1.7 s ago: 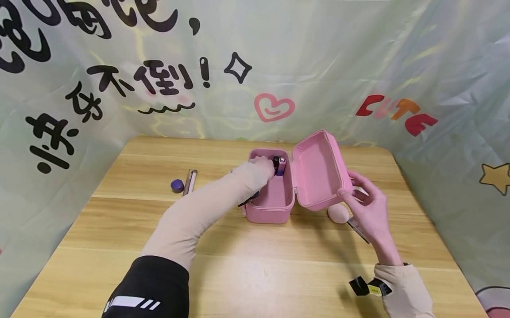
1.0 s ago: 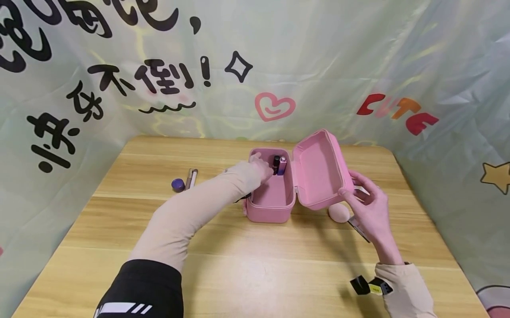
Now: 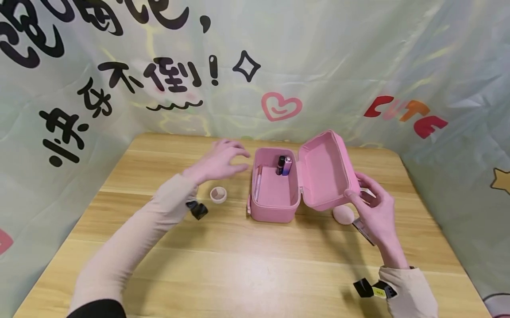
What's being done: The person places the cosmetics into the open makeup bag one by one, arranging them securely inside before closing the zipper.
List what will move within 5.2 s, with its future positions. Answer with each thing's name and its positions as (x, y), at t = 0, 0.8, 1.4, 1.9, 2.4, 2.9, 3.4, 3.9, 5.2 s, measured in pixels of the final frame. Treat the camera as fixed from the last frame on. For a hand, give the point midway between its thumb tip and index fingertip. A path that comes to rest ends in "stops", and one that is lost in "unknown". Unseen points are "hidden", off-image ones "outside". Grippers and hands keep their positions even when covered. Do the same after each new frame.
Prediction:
white makeup brush: (199, 181) (199, 181) (199, 181) (196, 187) (196, 188) (204, 181) (223, 166) (240, 164) (265, 169)
left hand: (253, 163) (197, 185) (197, 187) (199, 188) (200, 189) (207, 182) (226, 167) (244, 165) (269, 167)

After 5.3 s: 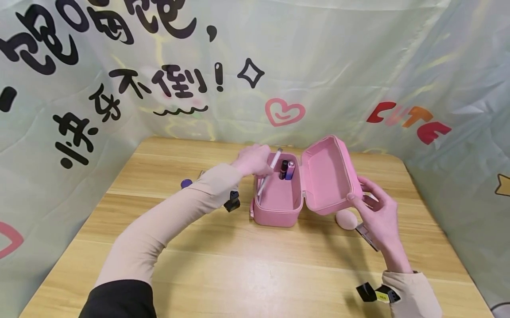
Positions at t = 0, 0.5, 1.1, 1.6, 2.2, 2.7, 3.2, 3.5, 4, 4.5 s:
left hand: (273, 171) (278, 172) (283, 170) (282, 175) (284, 171) (283, 175) stops

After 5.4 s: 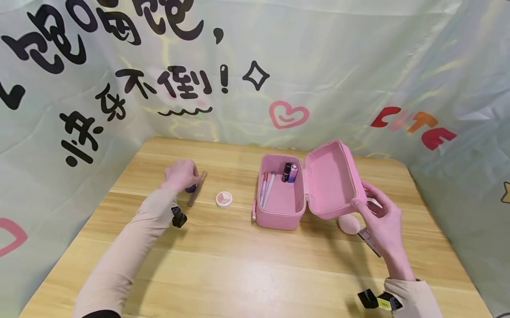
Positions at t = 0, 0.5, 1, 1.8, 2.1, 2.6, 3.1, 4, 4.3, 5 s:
rose-gold makeup pencil: (197, 189) (197, 189) (198, 189) (201, 189) (203, 186) (212, 178) (223, 170) (250, 166) (260, 166) (272, 173)
left hand: (202, 181) (202, 184) (202, 184) (204, 187) (204, 186) (216, 175) (227, 167) (256, 166) (266, 166) (278, 170)

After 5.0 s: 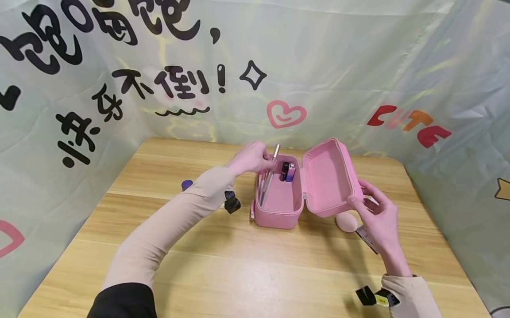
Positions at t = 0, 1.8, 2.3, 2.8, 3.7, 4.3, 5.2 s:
rose-gold makeup pencil: (270, 172) hidden hidden hidden (272, 191) stops
left hand: (276, 169) (290, 172) (291, 171) (289, 172) (291, 167) (245, 153) (228, 192)

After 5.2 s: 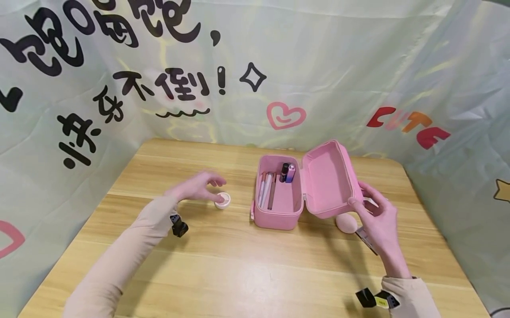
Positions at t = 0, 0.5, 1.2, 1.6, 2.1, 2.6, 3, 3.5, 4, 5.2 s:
small round white makeup compact: (222, 200) (222, 199) (222, 199) (223, 198) (226, 189) (233, 178) (240, 171) (256, 168) (272, 167) (284, 178)
left hand: (228, 193) (227, 203) (228, 204) (229, 203) (233, 194) (239, 181) (248, 174) (264, 171) (280, 171) (285, 182)

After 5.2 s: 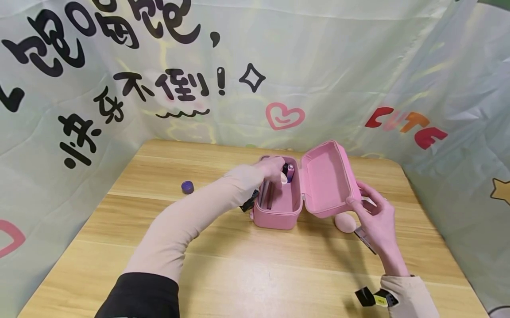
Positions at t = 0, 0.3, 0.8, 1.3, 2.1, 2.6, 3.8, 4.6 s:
small round white makeup compact: (283, 178) (286, 180) (284, 190) stops
left hand: (284, 182) (288, 183) (287, 188) (287, 187) (289, 185) (286, 188) (291, 182) (210, 157)

